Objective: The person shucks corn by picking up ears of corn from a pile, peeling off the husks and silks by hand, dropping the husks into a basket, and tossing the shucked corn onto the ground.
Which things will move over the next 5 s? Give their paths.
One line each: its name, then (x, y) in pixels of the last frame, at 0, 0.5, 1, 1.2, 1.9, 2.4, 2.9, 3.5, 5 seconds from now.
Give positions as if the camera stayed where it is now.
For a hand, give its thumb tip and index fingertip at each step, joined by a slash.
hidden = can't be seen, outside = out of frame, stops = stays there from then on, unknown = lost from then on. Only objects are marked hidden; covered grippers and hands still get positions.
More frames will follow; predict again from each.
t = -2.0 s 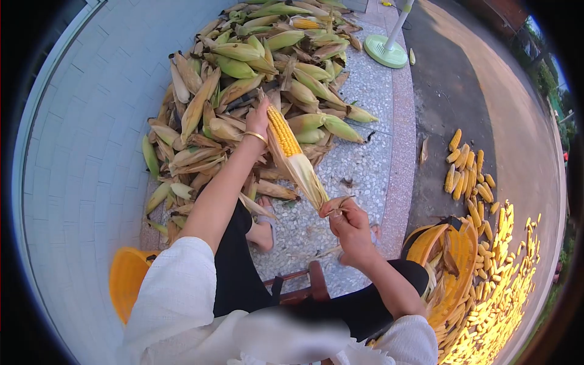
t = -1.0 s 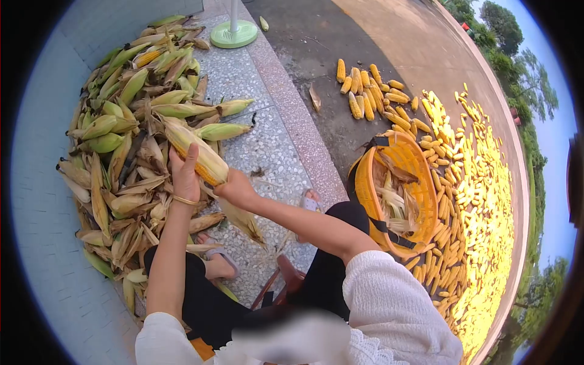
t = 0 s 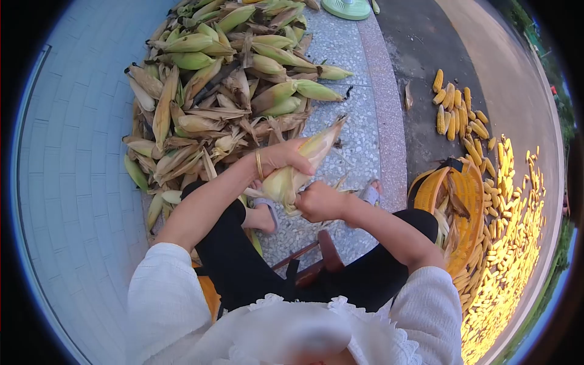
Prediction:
yellow corn ear with pale husk: (303, 160) (294, 135) (323, 147) (336, 158) (294, 122) (273, 102) (286, 106) (281, 98) (330, 148)
bunch of pale corn husks: (303, 199) (327, 156) (481, 200) hidden hidden hidden hidden hidden hidden
pale inner corn husks with stalk: hidden hidden (325, 154) (337, 170) (315, 146) (320, 150) (312, 168) (318, 177) hidden
left hand: (311, 162)/(318, 146) (304, 141)/(307, 122) (338, 163)/(338, 141) (339, 177)/(338, 147) (292, 107)/(319, 117) (256, 72)/(276, 84) (268, 75)/(276, 83) (274, 71)/(285, 75) (330, 168)/(339, 126)
right hand: (304, 205)/(304, 195) (355, 161)/(349, 154) (484, 231)/(492, 221) (449, 198)/(458, 177) (347, 153)/(349, 152) (353, 128)/(346, 155) (321, 197)/(321, 200) (296, 148)/(293, 147) (367, 125)/(364, 141)

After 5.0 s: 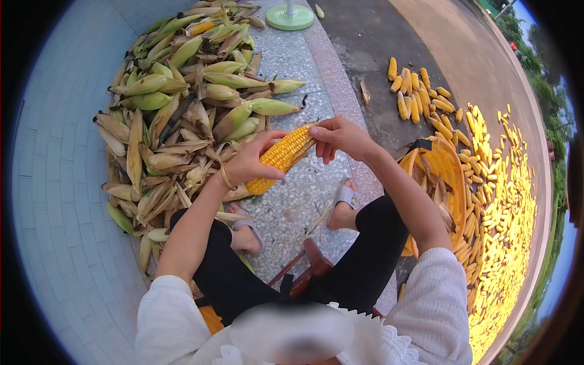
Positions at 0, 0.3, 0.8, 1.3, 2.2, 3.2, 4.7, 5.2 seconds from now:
yellow corn ear with pale husk: (281, 158) (283, 159) (282, 137) (285, 141) (487, 115) hidden hidden hidden
corn ear with dry tan husk: hidden hidden hidden hidden hidden hidden (196, 171) (296, 149)
brown corn silk strands: (304, 149) (305, 150) (297, 125) (328, 139) hidden hidden hidden hidden
left hand: (283, 176)/(287, 136) (282, 170)/(290, 137) (279, 129)/(290, 122) (282, 148)/(286, 121) (288, 129)/(289, 127) (137, 150)/(135, 146) (194, 151)/(195, 134) (298, 148)/(298, 128)
right hand: (310, 128)/(313, 143) (320, 137)/(322, 148) (424, 160)/(426, 157) (336, 148)/(339, 153) (479, 118)/(473, 120) (211, 147)/(211, 147) (212, 168)/(207, 157) (307, 118)/(311, 118)

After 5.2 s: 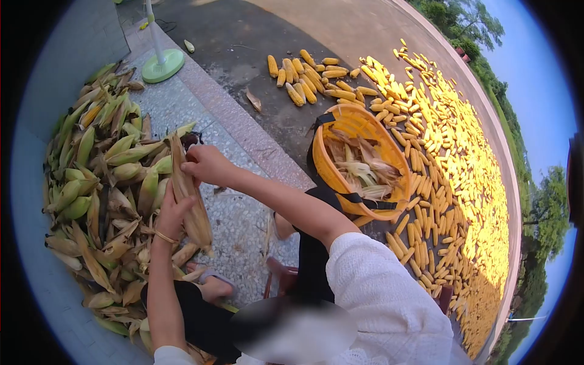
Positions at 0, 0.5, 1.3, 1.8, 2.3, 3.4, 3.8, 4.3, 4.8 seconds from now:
corn ear with dry tan husk: (190, 196) (195, 193) (172, 196) (174, 212) (134, 226) (146, 199) (160, 200) (164, 215) (165, 219)
bunch of dry tan corn husks: hidden hidden hidden hidden (169, 232) (205, 236) (210, 232) (199, 240) (211, 193)
left hand: (190, 194)/(185, 176) (192, 181)/(185, 168) (155, 172)/(158, 165) (134, 179)/(138, 175) (107, 217)/(109, 215) (142, 183)/(139, 182) (161, 189)/(161, 188) (166, 203)/(171, 200) (163, 206)/(174, 201)
right hand: (183, 165)/(189, 163) (190, 166)/(197, 168) (167, 168)/(173, 175) (165, 191)/(163, 183) (161, 226)/(172, 238) (173, 217)/(176, 208) (187, 231)/(190, 215) (196, 250)/(193, 238) (209, 212)/(208, 196)

